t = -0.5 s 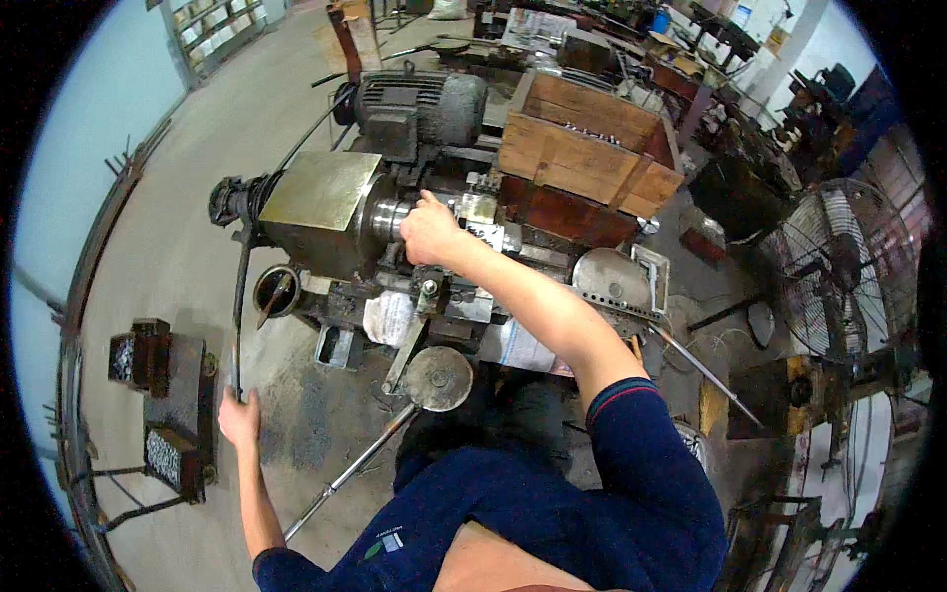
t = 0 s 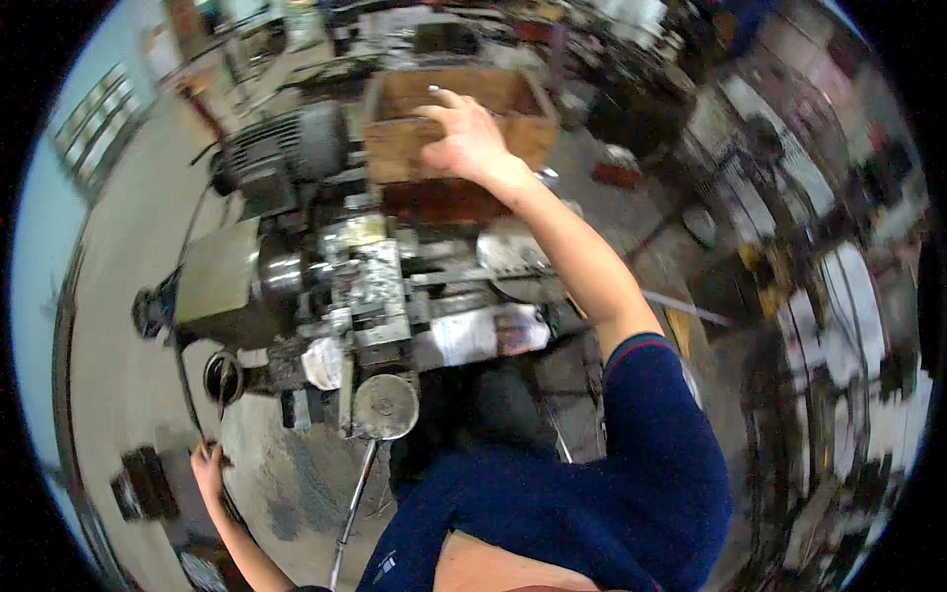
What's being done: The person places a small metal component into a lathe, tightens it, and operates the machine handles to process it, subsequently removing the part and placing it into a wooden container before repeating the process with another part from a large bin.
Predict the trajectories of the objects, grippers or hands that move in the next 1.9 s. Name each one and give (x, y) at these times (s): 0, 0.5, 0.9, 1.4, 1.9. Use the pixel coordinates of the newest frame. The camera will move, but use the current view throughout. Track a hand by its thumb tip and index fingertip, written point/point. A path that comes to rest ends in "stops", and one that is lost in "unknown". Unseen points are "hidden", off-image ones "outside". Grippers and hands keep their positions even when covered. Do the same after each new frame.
right hand: (431, 151)/(425, 116) (656, 346)/(661, 344) (630, 375)/(636, 369) (630, 375)/(631, 366) (637, 373)/(642, 367)

